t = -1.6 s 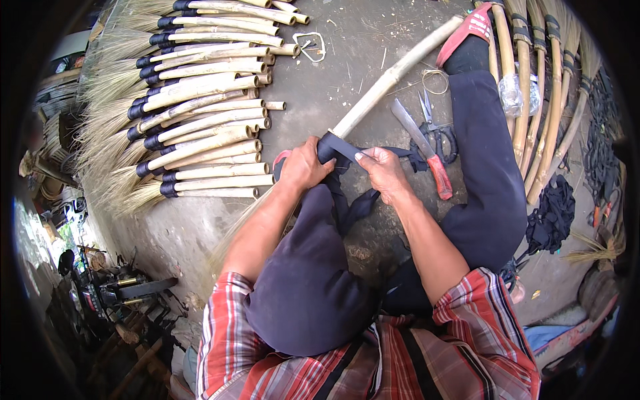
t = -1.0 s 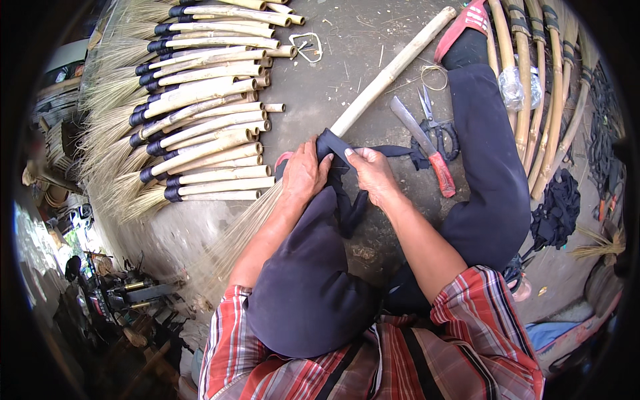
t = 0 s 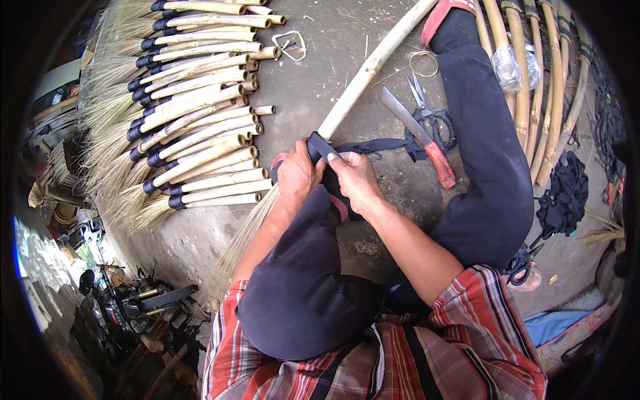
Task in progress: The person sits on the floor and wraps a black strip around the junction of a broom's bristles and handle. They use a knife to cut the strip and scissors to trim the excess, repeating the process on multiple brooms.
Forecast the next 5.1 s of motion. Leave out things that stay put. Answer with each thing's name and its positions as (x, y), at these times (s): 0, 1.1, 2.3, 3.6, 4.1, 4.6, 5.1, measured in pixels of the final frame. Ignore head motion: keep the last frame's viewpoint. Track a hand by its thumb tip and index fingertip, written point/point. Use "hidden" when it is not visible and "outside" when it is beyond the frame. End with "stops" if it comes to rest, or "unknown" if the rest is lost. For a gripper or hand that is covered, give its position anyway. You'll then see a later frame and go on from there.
grass broom with bamboo handle: (319, 143) (318, 144) (315, 145) (306, 135) (309, 131) (309, 134) (311, 136)
black fabric strip: (345, 160) (344, 161) (358, 164) (353, 151) stops
left hand: (322, 162)/(303, 141) (323, 161)/(305, 144) (323, 151)/(307, 144) (305, 136)/(295, 134) (304, 134)/(295, 132) (307, 137)/(300, 135) (313, 139)/(303, 135)
right hand: (330, 154)/(327, 162) (327, 156)/(327, 162) (371, 130)/(381, 123) (487, 231)/(493, 229) (483, 231)/(489, 229) (500, 234)/(495, 234) (509, 250)/(508, 249)

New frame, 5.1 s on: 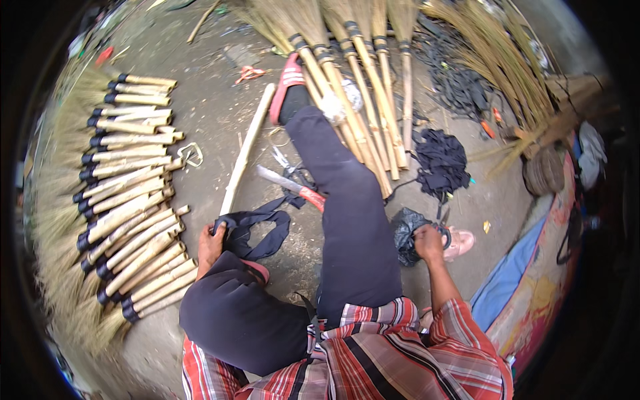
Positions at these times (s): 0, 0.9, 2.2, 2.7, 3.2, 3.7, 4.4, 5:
black fabric strip: (258, 226) (263, 240) (257, 220) (252, 229) (249, 235) (248, 233) stops
red-handled knife: (293, 186) (293, 186) (285, 181) (226, 224) (222, 225) (202, 215) (205, 218) (222, 211)
right hand: (419, 232)/(418, 232) (227, 215)/(233, 213) (298, 199)/(306, 196) (246, 238)/(258, 230) (246, 240)/(259, 234) (235, 236)/(249, 229) (242, 237)/(254, 230) (292, 190)/(300, 179)

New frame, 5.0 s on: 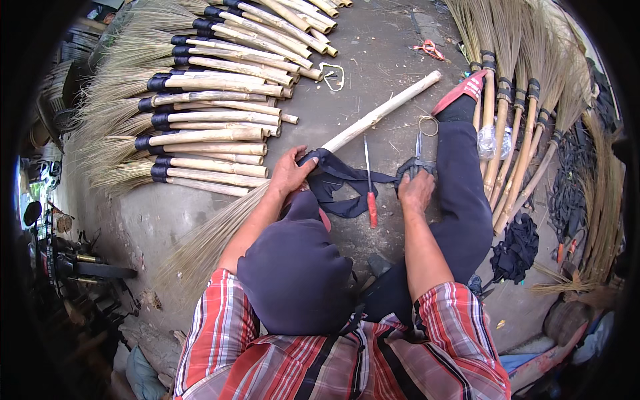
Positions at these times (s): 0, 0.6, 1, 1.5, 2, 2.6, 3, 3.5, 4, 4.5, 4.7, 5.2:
grass broom with bamboo handle: (317, 156) (316, 157) (311, 161) (313, 165) (316, 174) (321, 166) (321, 169) (327, 166) (331, 163) (340, 164) stops
black fabric strip: (345, 182) (348, 187) (338, 188) (329, 180) (365, 181) (345, 194) (337, 190) (340, 187) (346, 189) stops
scissors with black wrapped handles: (417, 165) (395, 156) (345, 193) (337, 173) (335, 178) (419, 164) stops
left hand: (314, 160)/(306, 149) (326, 156)/(333, 162) (304, 161)/(307, 171) (319, 171)/(332, 164) (329, 193)/(338, 192) (318, 180)/(309, 159) (320, 186)/(312, 161) (324, 184)/(314, 160) (333, 175)/(321, 160) (340, 165)/(344, 161) (341, 161)/(343, 157) (346, 155)/(348, 152)
right hand: (403, 177)/(416, 174) (389, 172)/(399, 161) (340, 199)/(343, 206) (334, 181)/(329, 192) (328, 188)/(329, 191) (369, 161)/(368, 173) (339, 167)/(333, 181) (343, 170)/(343, 176) (358, 171)/(355, 178) (362, 174)/(359, 182) stops

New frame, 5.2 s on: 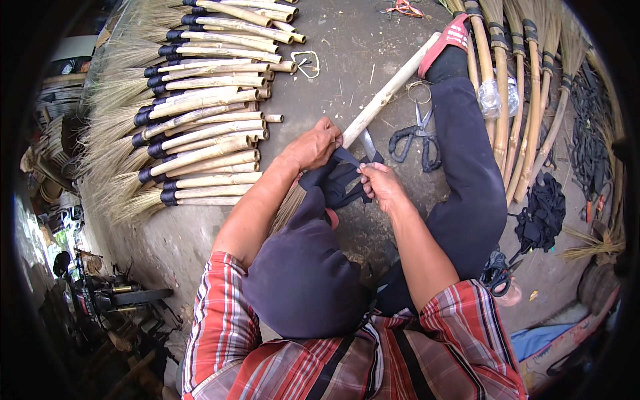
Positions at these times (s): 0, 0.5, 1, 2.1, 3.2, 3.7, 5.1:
grass broom with bamboo handle: (334, 153) (330, 155) (329, 154) (330, 160) (321, 152) (317, 147) (315, 147)
left hand: (336, 143)/(338, 139) (338, 162)/(326, 142) (337, 166)/(317, 148) (337, 174)/(331, 169) (328, 151)/(314, 149) (324, 146)/(309, 143) (323, 146)/(310, 145)
right hand: (360, 163)/(359, 172) (360, 164)/(359, 173) (354, 164)/(353, 172) (342, 163)/(344, 169) (336, 147)/(337, 151) (525, 226)/(519, 224) (475, 267)/(479, 266)

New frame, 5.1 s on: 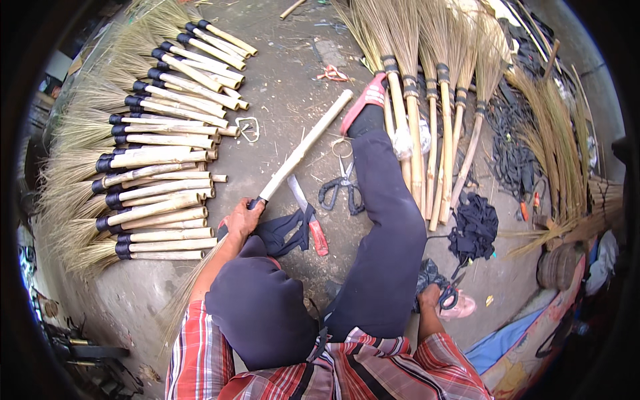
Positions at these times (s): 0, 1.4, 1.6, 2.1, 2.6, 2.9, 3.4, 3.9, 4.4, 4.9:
red-handled knife: (308, 214) (308, 214) (308, 214) (308, 214) (308, 209) (309, 215) (275, 208) (276, 212) (319, 241) (275, 203)
left hand: (263, 202)/(251, 203) (270, 205)/(258, 200) (271, 205)/(258, 199) (269, 205)/(263, 201) (263, 204)/(259, 202) (265, 204)/(260, 201) (266, 203)/(260, 200) (264, 203)/(257, 198) (272, 211)/(256, 205) (271, 212)/(256, 207)
right hand: (421, 293)/(425, 292) (274, 195)/(274, 188) (273, 196)/(275, 189) (269, 200)/(269, 191) (316, 237)/(325, 227) (299, 229)/(308, 234) (280, 229)/(295, 229) (284, 232)/(297, 232) (343, 257)/(361, 246) (281, 225)/(297, 223)

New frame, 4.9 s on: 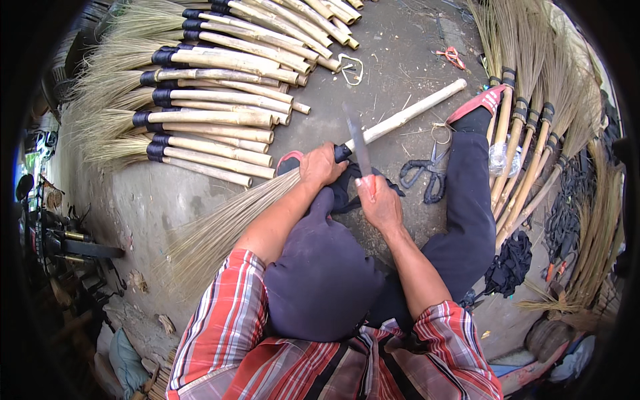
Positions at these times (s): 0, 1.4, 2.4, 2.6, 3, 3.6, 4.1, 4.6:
red-handled knife: (363, 160) (350, 169) (363, 165) (359, 166) (401, 204) stops
left hand: (345, 165)/(330, 152) (334, 177)/(319, 155) (323, 185)/(313, 158) (322, 186)/(314, 159) (318, 180)/(310, 162) (320, 184)/(315, 160) (320, 183)/(314, 156) (314, 179)/(310, 149)
right hand: (358, 184)/(371, 188) (359, 193)/(365, 187) (361, 192)/(367, 187) (361, 193)/(367, 188) (397, 180)/(412, 166) (442, 302)/(448, 299) (434, 291)/(440, 291) (433, 290)/(438, 288)

